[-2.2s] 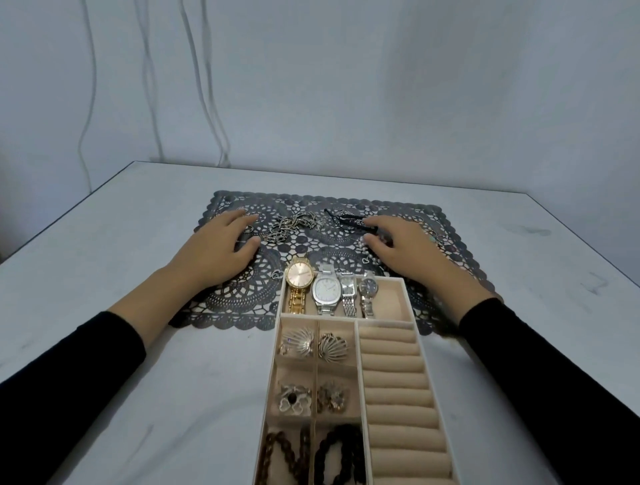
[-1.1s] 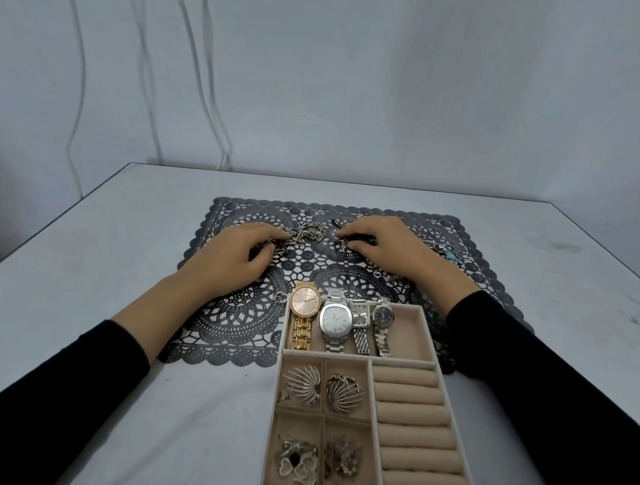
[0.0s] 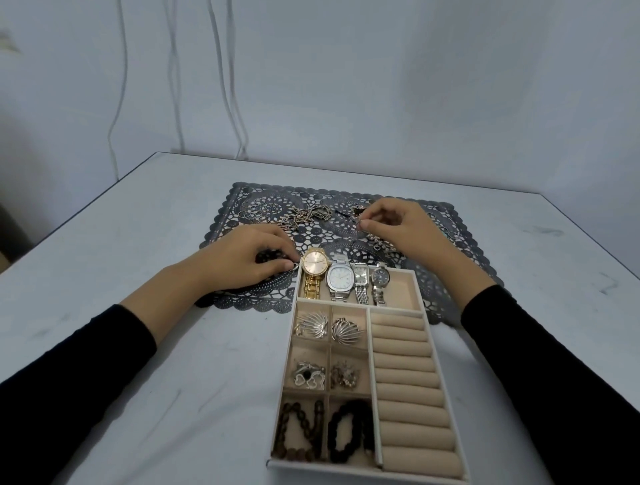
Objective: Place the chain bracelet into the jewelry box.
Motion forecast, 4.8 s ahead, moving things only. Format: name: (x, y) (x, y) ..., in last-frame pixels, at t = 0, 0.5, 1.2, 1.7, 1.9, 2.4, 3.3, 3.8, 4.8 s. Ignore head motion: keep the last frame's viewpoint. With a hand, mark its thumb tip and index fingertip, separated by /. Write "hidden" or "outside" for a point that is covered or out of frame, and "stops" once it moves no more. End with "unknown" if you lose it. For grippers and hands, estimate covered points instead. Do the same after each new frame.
thin chain bracelet: (357, 232) (363, 234) (375, 207) (372, 225) (366, 264) (360, 313) (367, 327) (353, 351) (347, 376)
small silver earring: (297, 264) (291, 265) (288, 230) (296, 248) (297, 258) (300, 264) (301, 263) (302, 268) (310, 276)
left hand: (292, 265)/(301, 259) (290, 262)/(293, 260) (281, 228)/(284, 223) (289, 246)/(294, 240) (289, 257)/(293, 249) (293, 263)/(297, 253) (293, 264)/(297, 254) (295, 266)/(299, 257) (303, 274)/(307, 265)
right hand: (361, 225)/(360, 221) (366, 226)/(365, 223) (383, 204)/(381, 198) (386, 222)/(381, 214) (379, 255)/(373, 248) (374, 306)/(365, 288) (378, 300)/(373, 286) (378, 330)/(366, 316) (356, 365)/(343, 359)

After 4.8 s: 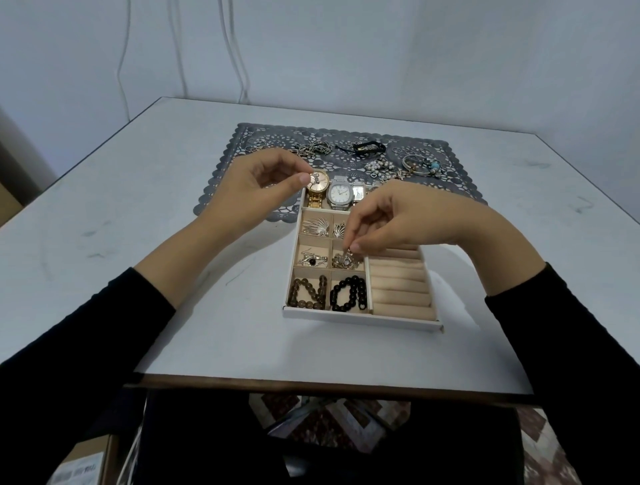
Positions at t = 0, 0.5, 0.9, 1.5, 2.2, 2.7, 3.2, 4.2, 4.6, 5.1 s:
small silver earring: (314, 179) (315, 181) (317, 186) (332, 210) (319, 252) (315, 254) (316, 256) (316, 256) hidden hidden
left hand: (307, 179)/(310, 172) (309, 180)/(311, 175) (311, 183)/(316, 178) (329, 209)/(333, 201) (318, 245)/(327, 247) (317, 248)/(329, 244) (316, 227)/(330, 220) (333, 155)/(337, 137) (347, 146)/(353, 132) (337, 144)/(353, 138)
right hand: (353, 248)/(343, 245) (338, 250)/(329, 247) (383, 187)/(374, 184) (425, 207)/(420, 198) (422, 209)/(418, 201) (423, 209)/(418, 200) (423, 208)/(418, 201) (382, 148)/(380, 138) (377, 140)/(371, 137) (387, 145)/(385, 143)

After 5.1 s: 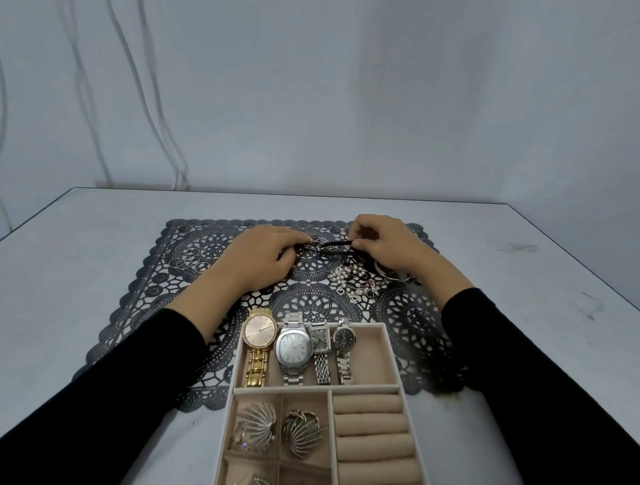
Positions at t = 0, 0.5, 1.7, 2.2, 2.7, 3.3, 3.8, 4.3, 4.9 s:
silver chain bracelet with black band: hidden hidden (310, 250) (309, 251) (310, 233) (303, 235) (260, 274) (216, 343) (200, 382)
chain bracelet with heart charm: hidden (321, 247) (332, 243) (338, 232) (342, 224) (345, 225) (338, 253) (328, 345) outside
black cord bracelet: (338, 246) (346, 251) (358, 253) stops
left hand: (292, 246)/(312, 235) (286, 245)/(307, 236) (309, 243)/(312, 244) (305, 244)/(306, 246) (307, 223)/(309, 224) (286, 213)/(289, 213) (233, 233)/(238, 228) (175, 292)/(181, 287) (167, 333)/(167, 329)
right hand: (354, 242)/(351, 241) (336, 236)/(331, 234) (334, 229)/(330, 231) (343, 218)/(339, 216) (348, 217)/(345, 213) (350, 216)/(349, 210) (350, 237)/(345, 227) (335, 325)/(326, 303) outside

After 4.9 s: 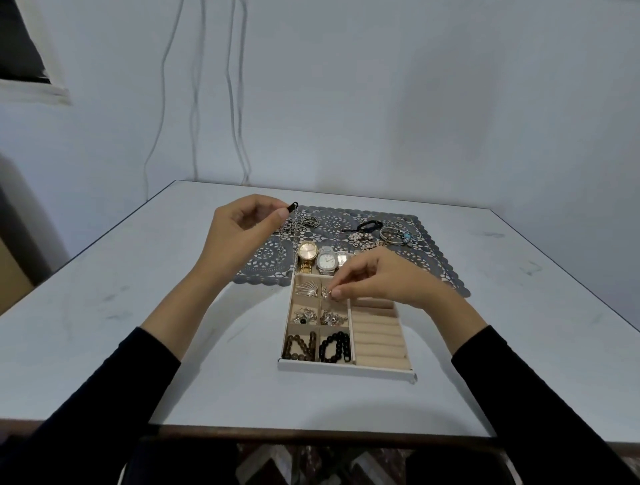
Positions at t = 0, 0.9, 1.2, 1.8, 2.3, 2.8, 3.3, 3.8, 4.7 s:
silver chain bracelet with black band: (295, 235) (297, 242) (299, 242) (307, 247) (321, 250) (340, 242) (339, 244) (328, 258) (314, 294)
chain bracelet with heart charm: (330, 303) (330, 315) stops
left hand: (284, 212)/(286, 208) (288, 223)/(290, 219) (290, 224)/(291, 220) (296, 227)/(299, 223) (312, 233)/(315, 227) (330, 218)/(334, 213) (330, 219)/(335, 215) (323, 230)/(326, 225) (306, 278)/(310, 271)
right hand: (332, 293)/(327, 290) (329, 308)/(321, 305) (329, 308)/(320, 304) (385, 248)/(377, 239) (398, 274)/(398, 273) stops

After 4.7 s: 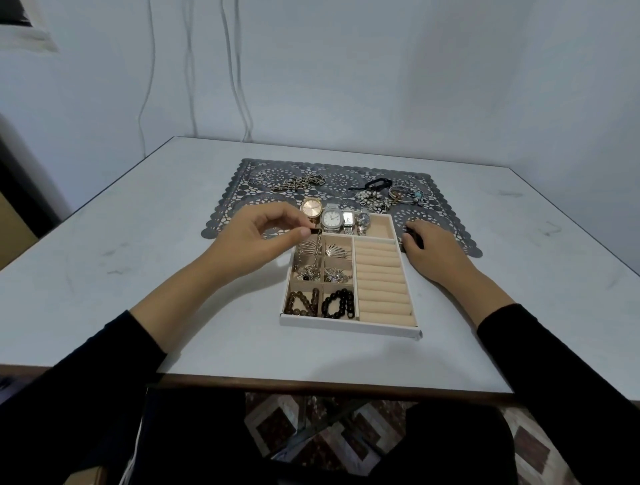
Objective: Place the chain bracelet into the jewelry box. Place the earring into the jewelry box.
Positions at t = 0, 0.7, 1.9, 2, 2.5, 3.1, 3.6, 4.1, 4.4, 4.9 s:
silver chain bracelet with black band: (317, 250) (311, 270) stops
pearl chain bracelet with ring clasp: hidden hidden hidden hidden (364, 196) (364, 196) (364, 196) (358, 196) (353, 194) (347, 194)
pearl chain bracelet with dark charm: hidden hidden hidden hidden hidden hidden (382, 200) (373, 198) stops
left hand: (308, 233)/(313, 226) (308, 259)/(315, 262) (293, 186)/(302, 183) (292, 185)/(298, 178) (298, 189)/(299, 173) (338, 193)/(348, 179) (350, 195)/(359, 193) (342, 193)/(353, 195) (339, 190)/(348, 188) (340, 185)/(344, 186)
right hand: (406, 233)/(406, 228) (405, 232)/(406, 223) (415, 207)/(413, 201) (409, 200)/(407, 192) (368, 195)/(363, 189) (368, 187)/(363, 186) (381, 189)/(375, 188) (372, 193)/(369, 191) (371, 193)/(368, 190) (370, 183)/(366, 181)

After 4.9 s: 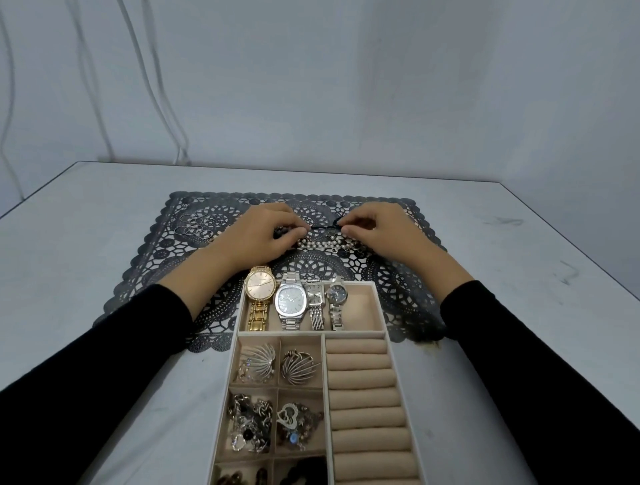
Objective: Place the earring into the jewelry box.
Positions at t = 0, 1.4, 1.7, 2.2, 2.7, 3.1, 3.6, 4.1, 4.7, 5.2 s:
pearl chain bracelet with ring clasp: (313, 241) (298, 237) (303, 220) (286, 220) (291, 219) (269, 211) (231, 212) (165, 282) (146, 342) (187, 322)
pearl chain bracelet with dark charm: (343, 241) (338, 240) (340, 224) (351, 210) (351, 211) (335, 199) (312, 201) (312, 276) (296, 331) (302, 353)
left hand: (303, 231)/(309, 230) (294, 224)/(299, 222) (295, 206)/(297, 201) (272, 190)/(276, 184) (270, 181)/(274, 177) (260, 157)/(264, 149) (206, 126)/(213, 116) (134, 164)/(135, 148) (128, 220)/(128, 207) (152, 227)/(157, 214)
right hand: (343, 226)/(337, 223) (342, 230)/(340, 229) (339, 206)/(341, 205) (356, 175)/(359, 174) (356, 178)/(359, 174) (351, 155)/(355, 151) (341, 130)/(347, 122) (332, 199)/(336, 193) (314, 274)/(314, 269) (313, 293)/(316, 288)

